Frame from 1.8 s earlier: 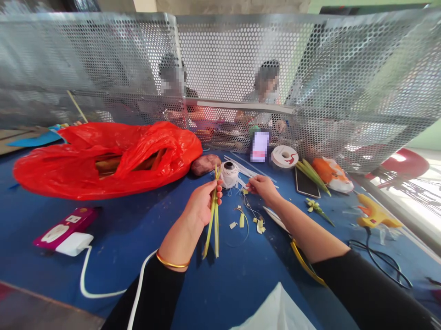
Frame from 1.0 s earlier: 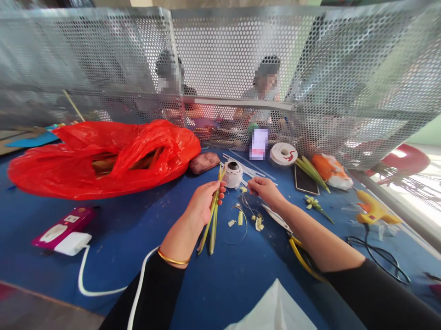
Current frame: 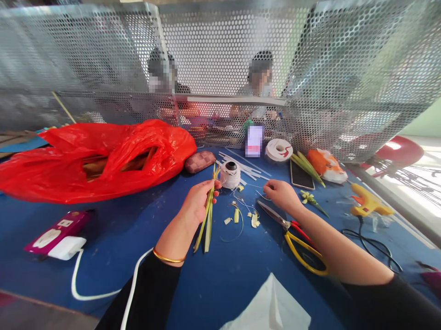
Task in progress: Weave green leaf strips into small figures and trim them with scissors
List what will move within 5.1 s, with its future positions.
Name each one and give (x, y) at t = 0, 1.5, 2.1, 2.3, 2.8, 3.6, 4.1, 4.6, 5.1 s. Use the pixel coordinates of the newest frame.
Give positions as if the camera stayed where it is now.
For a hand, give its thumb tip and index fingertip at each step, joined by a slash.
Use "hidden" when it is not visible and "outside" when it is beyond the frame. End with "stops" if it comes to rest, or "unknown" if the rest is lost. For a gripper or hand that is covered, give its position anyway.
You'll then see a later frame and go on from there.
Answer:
bunch of green leaf strips: (209, 208) (210, 209) (211, 210) (214, 212) (217, 214) (211, 211) (211, 212) (217, 215) (210, 211)
left hand: (216, 183)/(219, 183) (216, 183)/(221, 184) (219, 184)/(223, 186) (223, 187)/(229, 189) (228, 192)/(232, 196) (224, 189)/(226, 193) (223, 188)/(226, 192) (231, 192)/(234, 195) (217, 185)/(220, 186)
right hand: (265, 190)/(265, 195) (248, 192)/(252, 195) (243, 210)/(244, 217) (235, 217)/(235, 225) (228, 228)/(227, 233) (238, 188)/(236, 191) (246, 196)/(245, 199) (239, 211)/(239, 216) (252, 210)/(252, 214)

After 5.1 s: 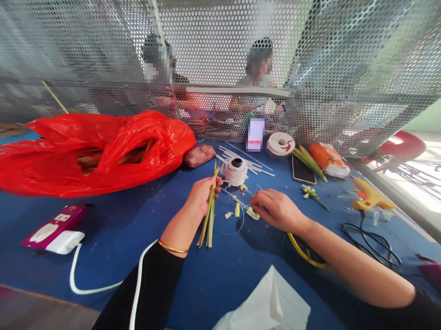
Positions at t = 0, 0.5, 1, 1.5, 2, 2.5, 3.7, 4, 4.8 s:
bunch of green leaf strips: (210, 205) (205, 201) (203, 201) (240, 201) (238, 184) (236, 233) (234, 224) (235, 228) (238, 224)
small woven leaf figure: (312, 194) (312, 194) (312, 194) (312, 194) (312, 194) (312, 194) (376, 65) hidden hidden
left hand: (217, 179)/(221, 180) (206, 173)/(209, 174) (202, 172)/(206, 173) (255, 177)/(261, 182) (238, 184)/(240, 190) (251, 201)/(254, 206) (243, 202)/(246, 207) (248, 204)/(249, 211) (247, 207)/(249, 214)
right hand: (253, 205)/(253, 209) (279, 184)/(280, 187) (296, 152)/(299, 157) (300, 148)/(303, 154) (300, 175)/(302, 181) (268, 239)/(263, 249) (345, 108)/(335, 110) outside (241, 119)/(236, 111)

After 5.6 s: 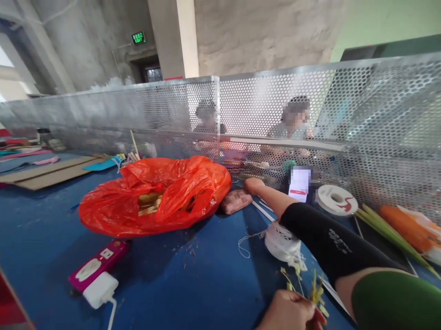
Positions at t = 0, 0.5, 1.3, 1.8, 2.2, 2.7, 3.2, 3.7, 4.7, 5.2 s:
bunch of green leaf strips: (316, 298) (311, 309) outside outside (279, 310) (285, 309) (284, 308) (302, 326) (286, 292) (284, 287)
scissors with red and yellow handles: (336, 297) (336, 297) (336, 297) (336, 297) outside outside outside (388, 312) outside outside
right hand: (244, 189)/(245, 184) (328, 54)/(332, 43) (409, 283)/(393, 275) (326, 286)/(310, 275) outside outside/(405, 327) outside (391, 302)/(366, 320) outside/(401, 314) (316, 277)/(296, 272)

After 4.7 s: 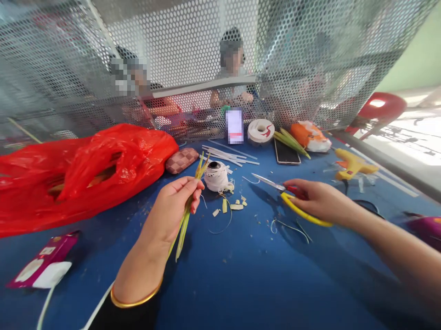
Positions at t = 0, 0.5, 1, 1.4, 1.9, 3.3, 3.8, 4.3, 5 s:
bunch of green leaf strips: (188, 206) (193, 204) (213, 218) (221, 218) (226, 224) (230, 226) (245, 193) (232, 224) (240, 192)
white thread spool: (216, 176) (215, 175) (196, 160) stops
cut length of white thread: hidden hidden hidden (251, 188) (250, 203) (250, 200) (251, 197) (261, 214) (243, 202)
left hand: (204, 181)/(204, 188) (208, 182)/(211, 191) (235, 188)/(233, 200) (237, 188)/(237, 196) (241, 194)/(245, 202) (244, 196)/(248, 202) (246, 197)/(249, 206) (257, 219)/(260, 233) (237, 196)/(244, 203)
right hand: (283, 200)/(279, 189) (234, 191)/(223, 194) (230, 197)/(226, 201) (260, 180)/(261, 190) (250, 201)/(240, 195) (254, 194)/(253, 201) (256, 193)/(255, 199) (257, 201)/(262, 208) (255, 211)/(255, 225)

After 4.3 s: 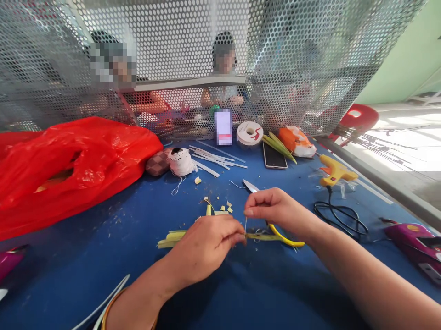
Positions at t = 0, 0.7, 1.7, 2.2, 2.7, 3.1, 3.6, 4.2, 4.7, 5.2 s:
bunch of green leaf strips: (214, 238) (224, 201) (227, 198) (229, 204) (230, 203) (227, 203) (206, 219) (205, 221) (204, 226) (219, 222)
cut length of white thread: (246, 225) (228, 212) (227, 209) (228, 215) (228, 217) (228, 213) (231, 215) (228, 217) (230, 219) (254, 237)
left hand: (242, 232)/(244, 248) (222, 205)/(229, 212) (221, 203)/(229, 202) (222, 205)/(229, 213) (226, 209)/(230, 210) (220, 208)/(226, 212) (223, 213)/(233, 215) (220, 209)/(226, 213) (226, 219)/(228, 227) (234, 220)/(238, 227)
right hand: (242, 211)/(248, 219) (239, 223)/(240, 238) (232, 214)/(234, 227) (236, 223)/(234, 236) (236, 225)/(231, 232) (237, 222)/(233, 231) (238, 217)/(234, 225) (237, 229)/(238, 244) (241, 225)/(238, 238) (233, 212)/(241, 223)

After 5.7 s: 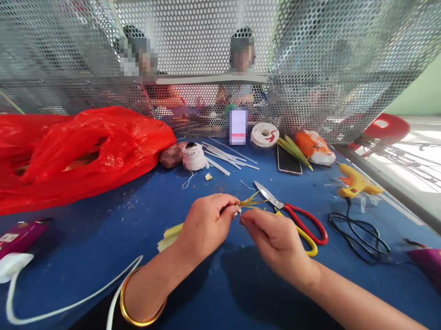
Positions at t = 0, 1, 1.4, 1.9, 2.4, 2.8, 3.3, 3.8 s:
bunch of green leaf strips: (217, 217) (229, 217) (224, 211) (236, 206) (235, 207) (238, 209) (223, 222) (217, 226)
cut length of white thread: (240, 212) (265, 239) (241, 213) (238, 213) (238, 213) (240, 216) (241, 217) (237, 214)
left hand: (234, 206)/(242, 207) (244, 218)/(247, 224) (236, 206)/(241, 213) (239, 207)/(243, 212) (241, 205)/(240, 210) (244, 208)/(244, 214) (242, 209)/(241, 211) (240, 206)/(240, 209)
right hand: (246, 221)/(241, 232) (245, 211)/(250, 222) (245, 221)/(246, 235) (244, 223)/(243, 237) (244, 223)/(242, 236) (245, 225)/(246, 242) (251, 223)/(247, 233) (241, 219)/(239, 217)

